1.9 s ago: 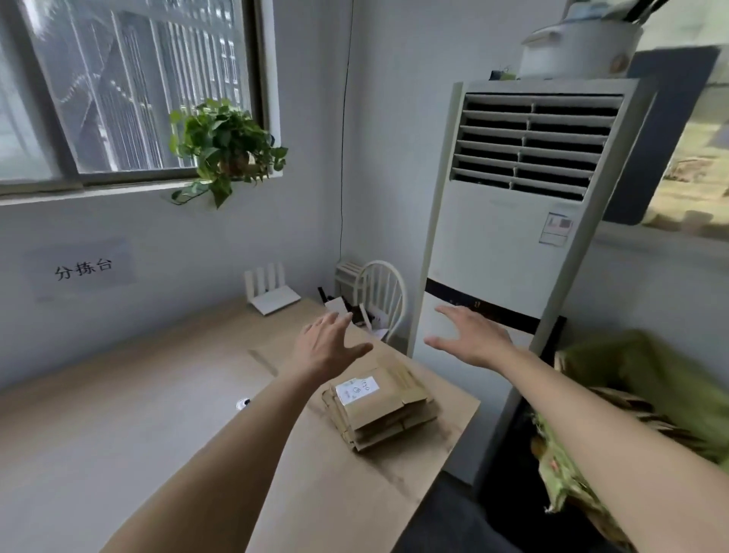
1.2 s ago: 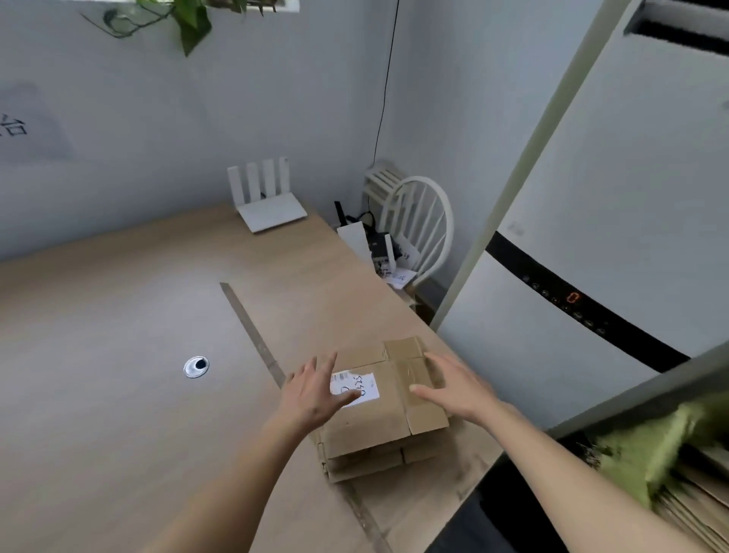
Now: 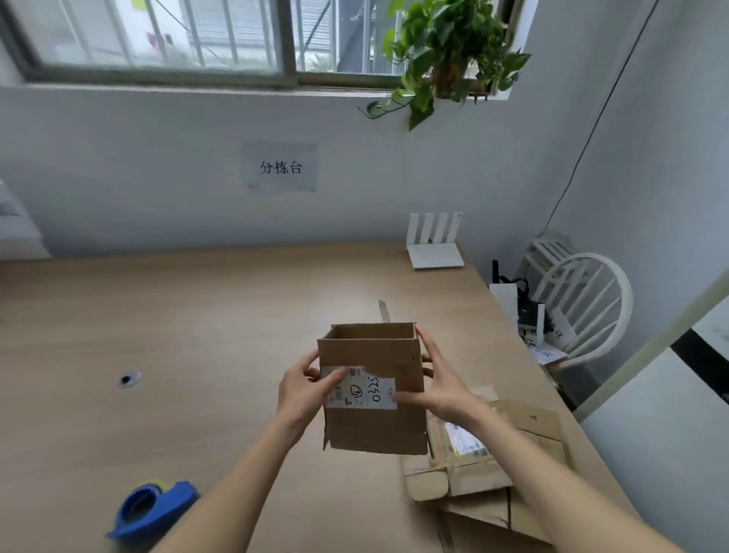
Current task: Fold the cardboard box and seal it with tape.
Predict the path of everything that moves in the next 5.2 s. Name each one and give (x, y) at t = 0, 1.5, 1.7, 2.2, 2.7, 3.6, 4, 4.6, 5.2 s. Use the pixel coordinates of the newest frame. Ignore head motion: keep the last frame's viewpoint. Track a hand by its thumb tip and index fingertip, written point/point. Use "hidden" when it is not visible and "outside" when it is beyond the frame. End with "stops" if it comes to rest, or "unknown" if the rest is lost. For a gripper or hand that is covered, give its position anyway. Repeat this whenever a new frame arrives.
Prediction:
small cardboard box with white label: (372, 388) (264, 494) (263, 500) (261, 507) (254, 511) (262, 516) (286, 520) stops
blue tape dispenser: (154, 510) (154, 510) (154, 510) (154, 510) (154, 510) (216, 502) (236, 509) (239, 508) (268, 505)
left hand: (348, 370)/(334, 346) (247, 501)/(236, 487) (248, 514)/(216, 461) (247, 519)/(239, 489) (210, 497)/(201, 477) (239, 490)/(248, 462) (267, 489)/(273, 473) (273, 493)/(280, 473) (296, 492)/(297, 453)
right hand: (390, 399)/(415, 325) (306, 494)/(309, 488) (299, 495)/(307, 484) (292, 511)/(299, 471) (287, 506)/(294, 470) (287, 510)/(290, 479) (304, 491)/(282, 487) (290, 493)/(286, 492) (327, 488)/(323, 486)

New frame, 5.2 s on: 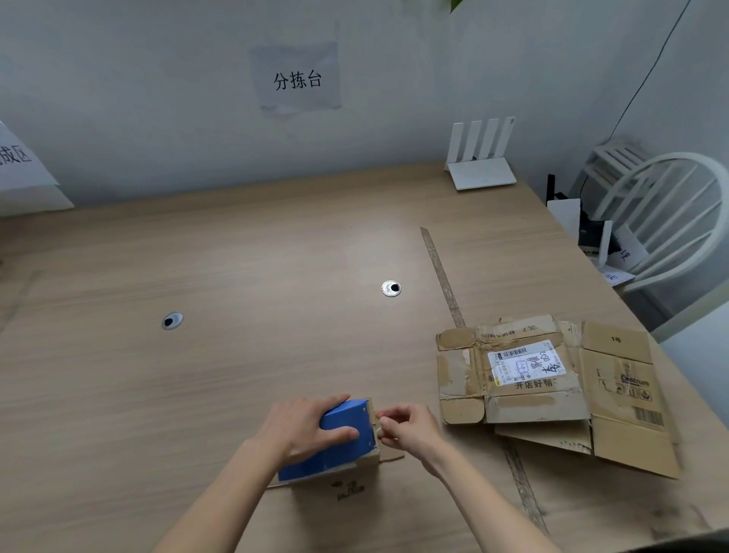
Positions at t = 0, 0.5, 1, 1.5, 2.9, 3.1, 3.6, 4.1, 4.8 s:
small cardboard box with white label: (355, 461) (355, 461) (355, 461) (355, 461) (283, 456) (285, 457) (286, 457) (292, 451) (307, 444)
blue tape dispenser: (327, 440) (326, 435) (325, 432) (309, 437) (197, 479) (188, 484) (168, 487) (218, 491) (195, 478)
left hand: (356, 426)/(349, 387) (355, 421)/(352, 387) (356, 419)/(353, 386) (337, 423)/(339, 396) (226, 462)/(231, 439) (214, 468)/(225, 436) (197, 470)/(203, 450) (236, 476)/(229, 460) (215, 481)/(212, 439)
right hand: (384, 420)/(380, 418) (379, 427)/(381, 424) (371, 424)/(372, 423) (361, 426)/(369, 418) (279, 453)/(285, 407) (253, 458)/(281, 408) (250, 464)/(274, 414) (251, 467)/(276, 419) (302, 488)/(317, 414)

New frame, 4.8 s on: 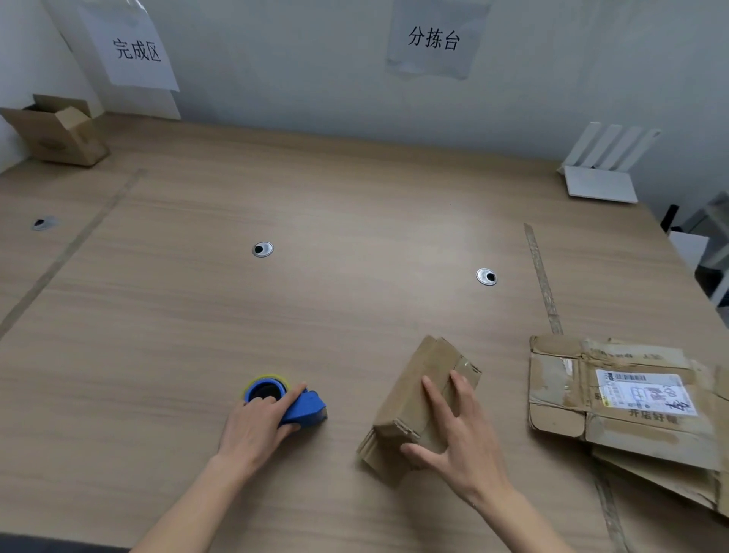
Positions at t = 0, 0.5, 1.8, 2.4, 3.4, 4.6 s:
small cardboard box with white label: (419, 405) (422, 402) (424, 403) (424, 403) (417, 398) (406, 389)
blue tape dispenser: (285, 405) (336, 394) (356, 432) (366, 430) (346, 429) (332, 425)
left hand: (301, 414)/(303, 372) (328, 403)/(338, 362) (368, 419)/(358, 391) (378, 422)/(364, 396) (364, 420)/(343, 397) (343, 421)/(331, 393)
right hand: (403, 447)/(426, 378) (393, 402)/(395, 357) (477, 428)/(476, 430) (460, 431)/(457, 432) (401, 422)/(450, 370) (427, 441)/(433, 364)

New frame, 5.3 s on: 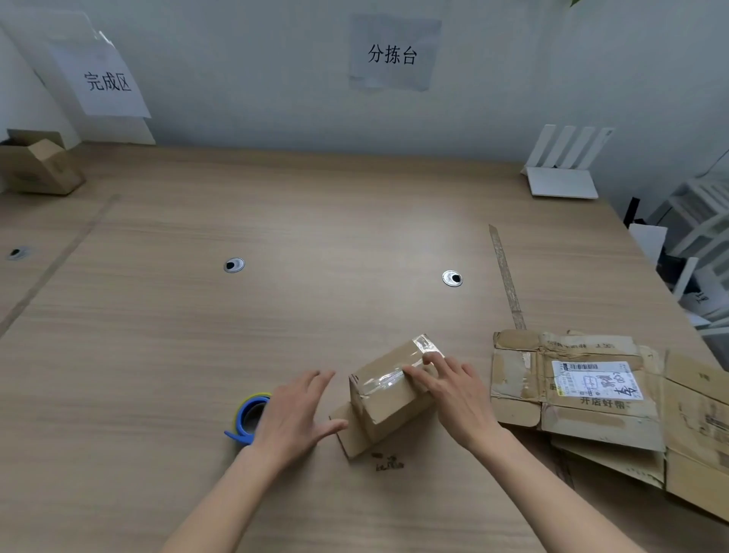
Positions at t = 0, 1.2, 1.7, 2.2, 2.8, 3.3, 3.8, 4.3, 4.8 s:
blue tape dispenser: (256, 418) (256, 418) (270, 430) (211, 365) (245, 369) (402, 393) (366, 408) (361, 403) (370, 403)
left hand: (349, 421)/(332, 366) (322, 429)/(302, 377) (299, 438)/(295, 406) (259, 378)/(262, 336) (279, 349)/(277, 314) (404, 372)/(385, 347) (379, 397)/(359, 380) (374, 399)/(355, 384) (381, 404)/(358, 392)
right hand: (452, 409)/(411, 372) (405, 395)/(405, 363) (373, 401)/(363, 370) (296, 350)/(288, 329) (313, 327)/(315, 328) (414, 367)/(418, 369) (455, 401)/(462, 404) (450, 403)/(453, 407) (441, 406)/(455, 392)

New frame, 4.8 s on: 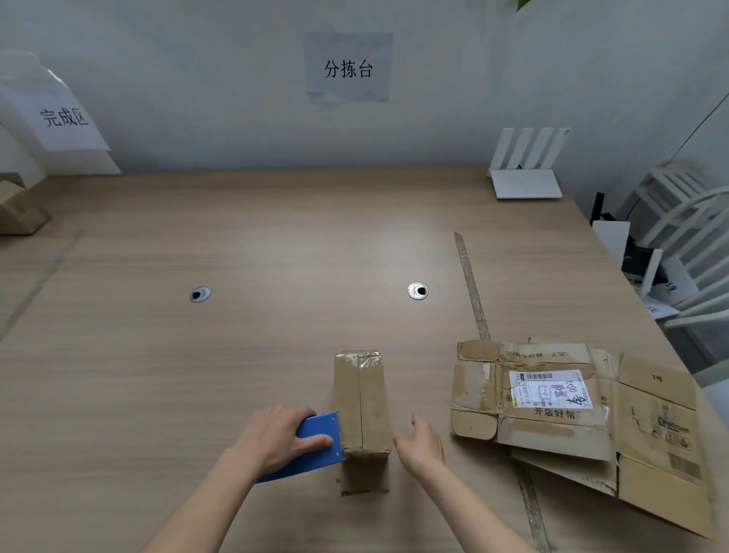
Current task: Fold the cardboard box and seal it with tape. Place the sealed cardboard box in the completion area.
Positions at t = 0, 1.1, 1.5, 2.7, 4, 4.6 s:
small cardboard box with white label: (362, 416) (358, 411) (343, 411) (248, 227) outside outside
blue tape dispenser: (303, 446) (284, 452) (268, 445) hidden hidden hidden
left hand: (331, 435)/(314, 422) (314, 438)/(289, 438) (292, 443)/(283, 412) (203, 227)/(188, 220) outside outside
right hand: (398, 428)/(415, 411) (345, 432)/(385, 384) (319, 446)/(369, 376) (251, 231)/(295, 181) outside outside

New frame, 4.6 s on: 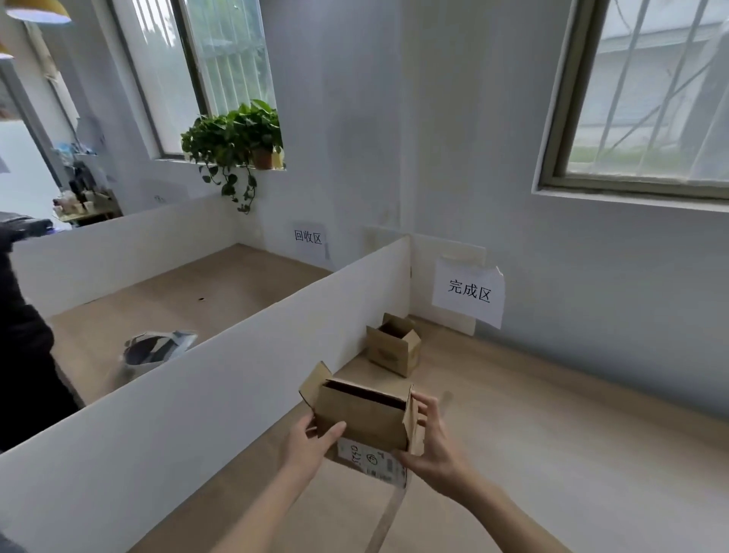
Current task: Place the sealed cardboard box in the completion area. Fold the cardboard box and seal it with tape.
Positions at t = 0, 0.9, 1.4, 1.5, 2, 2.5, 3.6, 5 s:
small cardboard box with white label: (362, 425) (366, 374) (369, 371) (369, 371) (369, 371) (369, 371) hidden hidden
left hand: (345, 424)/(329, 412) (330, 379)/(323, 366) (342, 374)/(336, 361) (345, 371)/(340, 358) (427, 338)/(421, 309) outside unknown
right hand: (391, 453)/(409, 397) (370, 381)/(386, 356) (374, 374)/(396, 356) (376, 374)/(399, 353) (454, 344)/(477, 307) unknown

